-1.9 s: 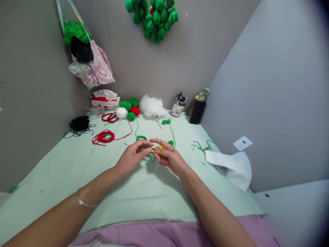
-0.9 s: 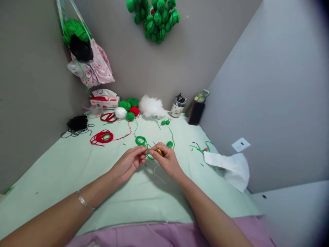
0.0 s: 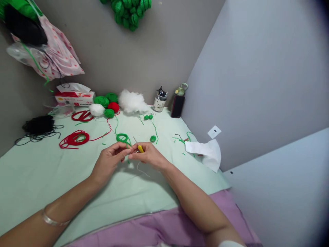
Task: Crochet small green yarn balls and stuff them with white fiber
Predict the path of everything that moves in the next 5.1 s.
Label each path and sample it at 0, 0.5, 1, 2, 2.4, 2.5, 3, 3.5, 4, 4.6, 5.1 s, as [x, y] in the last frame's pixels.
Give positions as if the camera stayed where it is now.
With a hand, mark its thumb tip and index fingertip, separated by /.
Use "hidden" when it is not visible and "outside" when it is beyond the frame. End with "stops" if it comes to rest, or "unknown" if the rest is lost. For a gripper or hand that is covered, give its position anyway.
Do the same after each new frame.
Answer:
yellow-handled crochet hook: [140, 148] [142, 141] [141, 143] [142, 143] [143, 142] [143, 142] [138, 148] [147, 148] [146, 141] [141, 145] [141, 152]
green yarn crochet piece: [130, 151] [131, 146] [129, 147] [129, 147] [130, 148] [130, 148] [130, 147] [126, 146] [124, 145] stops
left hand: [132, 149]/[130, 151] [129, 144]/[131, 147] [130, 148]/[128, 152] [131, 148]/[129, 151] [130, 148]/[126, 151] [130, 148]/[126, 151] [131, 149]/[129, 150] [125, 144]/[123, 143] [124, 143]/[121, 144] stops
right hand: [127, 158]/[131, 155] [133, 143]/[137, 145] [129, 146]/[134, 147] [129, 146]/[133, 146] [131, 144]/[135, 145] [131, 145]/[135, 145] [131, 150]/[132, 151] [144, 134]/[137, 141] [155, 129]/[143, 132] [139, 143]/[134, 143] [131, 151]/[124, 150]

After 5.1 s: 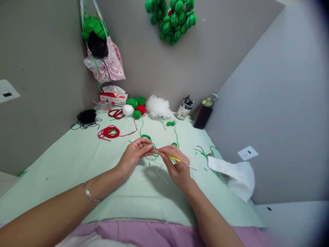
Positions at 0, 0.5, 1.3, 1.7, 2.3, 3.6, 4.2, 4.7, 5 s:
yellow-handled crochet hook: [173, 158] [160, 169] [177, 147] [174, 145] [178, 147] [194, 166] [194, 168] [202, 167] [194, 169]
green yarn crochet piece: [155, 148] [155, 149] [157, 151] [158, 150] [161, 151] [170, 160] [168, 159] [165, 159] [169, 165]
left hand: [154, 144]/[150, 144] [156, 148]/[152, 145] [157, 148]/[155, 147] [157, 148]/[157, 147] [160, 148]/[159, 149] [174, 165]/[173, 146] [171, 157]/[171, 147] [168, 161]/[172, 153] [172, 164]/[175, 154]
right hand: [163, 154]/[157, 152] [160, 156]/[151, 153] [168, 145]/[165, 148] [168, 143]/[164, 146] [170, 146]/[166, 147] [182, 161]/[178, 159] [181, 162]/[176, 159] [187, 163]/[183, 162] [180, 163]/[175, 161]

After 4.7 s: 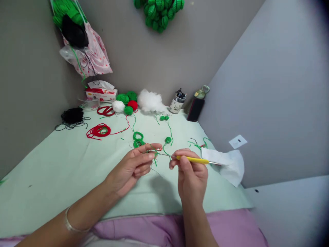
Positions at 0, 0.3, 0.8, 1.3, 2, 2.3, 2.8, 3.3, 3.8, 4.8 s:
yellow-handled crochet hook: [192, 159] [185, 162] [189, 167] [188, 158] [189, 163] [190, 164] [195, 166] [184, 165] [181, 193] [177, 184]
green yarn crochet piece: [155, 155] [160, 160] [156, 156] [158, 161] [157, 158] [158, 160] [159, 162] [161, 163] [160, 163] [158, 162]
left hand: [159, 156]/[163, 148] [163, 159]/[166, 148] [159, 156]/[163, 150] [160, 158]/[164, 149] [161, 159]/[163, 151] [161, 160]/[163, 152] [161, 159]/[164, 154] [165, 163]/[164, 148] [163, 161]/[163, 149] [162, 161]/[164, 153]
right hand: [178, 157]/[173, 157] [171, 158]/[165, 155] [174, 160]/[167, 156] [179, 156]/[170, 158] [177, 160]/[170, 160] [179, 160]/[170, 160] [184, 161]/[175, 160] [171, 161]/[166, 159] [167, 172]/[159, 167] [167, 168]/[161, 162]

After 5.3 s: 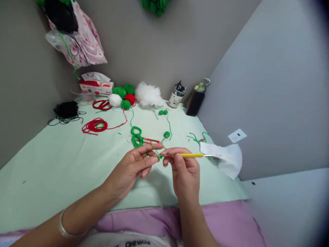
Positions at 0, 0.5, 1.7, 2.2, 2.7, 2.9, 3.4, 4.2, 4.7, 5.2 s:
yellow-handled crochet hook: [188, 156] [166, 186] [189, 155] [191, 176] [173, 185] [198, 164] [195, 160] [170, 183] [192, 138] [175, 126]
green yarn crochet piece: [159, 157] [159, 157] [160, 157] [159, 157] [159, 157] [158, 154] [159, 160] [160, 150] [162, 140] [153, 132]
left hand: [160, 156]/[163, 148] [162, 155]/[162, 143] [161, 156]/[164, 149] [161, 156]/[163, 148] [162, 155]/[164, 148] [160, 156]/[163, 150] [161, 155]/[164, 149] [161, 149]/[164, 141] [167, 139]/[164, 140] [155, 128]/[150, 132]
right hand: [174, 153]/[167, 155] [164, 166]/[155, 160] [178, 154]/[169, 156] [172, 164]/[164, 160] [166, 164]/[158, 160] [178, 159]/[172, 157] [181, 159]/[172, 159] [167, 163]/[155, 155] [175, 135]/[167, 137] [199, 121]/[193, 122]

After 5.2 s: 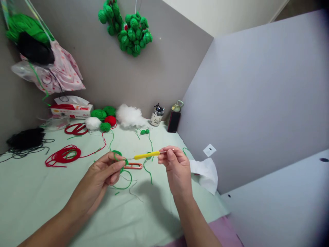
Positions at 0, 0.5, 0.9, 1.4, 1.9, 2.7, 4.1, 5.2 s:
yellow-handled crochet hook: [147, 155] [141, 146] [131, 138] [147, 157] [158, 175] [140, 210] [164, 187] [159, 184]
green yarn crochet piece: [125, 163] [126, 155] [118, 148] [127, 163] [136, 180] [132, 178] [135, 181] [137, 180]
left hand: [127, 159]/[123, 162] [126, 152]/[122, 157] [119, 145]/[115, 150] [127, 161]/[125, 163] [137, 179]/[138, 164] [134, 177]/[136, 164] [137, 177]/[139, 166] [137, 177]/[143, 170]
right hand: [166, 149]/[163, 149] [155, 136]/[153, 141] [144, 131]/[143, 133] [137, 158]/[133, 158] [145, 179]/[142, 177] [138, 186]/[128, 179] [147, 184]/[139, 182] [146, 181]/[139, 178]

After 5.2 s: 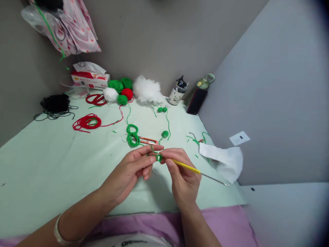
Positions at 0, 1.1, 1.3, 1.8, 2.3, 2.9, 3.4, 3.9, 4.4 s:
yellow-handled crochet hook: [185, 166] [192, 157] [189, 181] [189, 164] [182, 173] [186, 166] [186, 175] [188, 169] [189, 161]
left hand: [159, 154]/[164, 148] [158, 154]/[161, 148] [156, 154]/[157, 146] [157, 156]/[159, 146] [157, 153]/[159, 146] [158, 157]/[160, 147] [156, 151]/[157, 146] [155, 152]/[156, 147] [155, 155]/[158, 149]
right hand: [168, 159]/[162, 155] [179, 157]/[171, 158] [170, 169]/[161, 164] [172, 161]/[164, 160] [166, 163]/[159, 157] [169, 160]/[164, 159] [167, 164]/[162, 160] [172, 161]/[166, 160] [176, 158]/[170, 158]

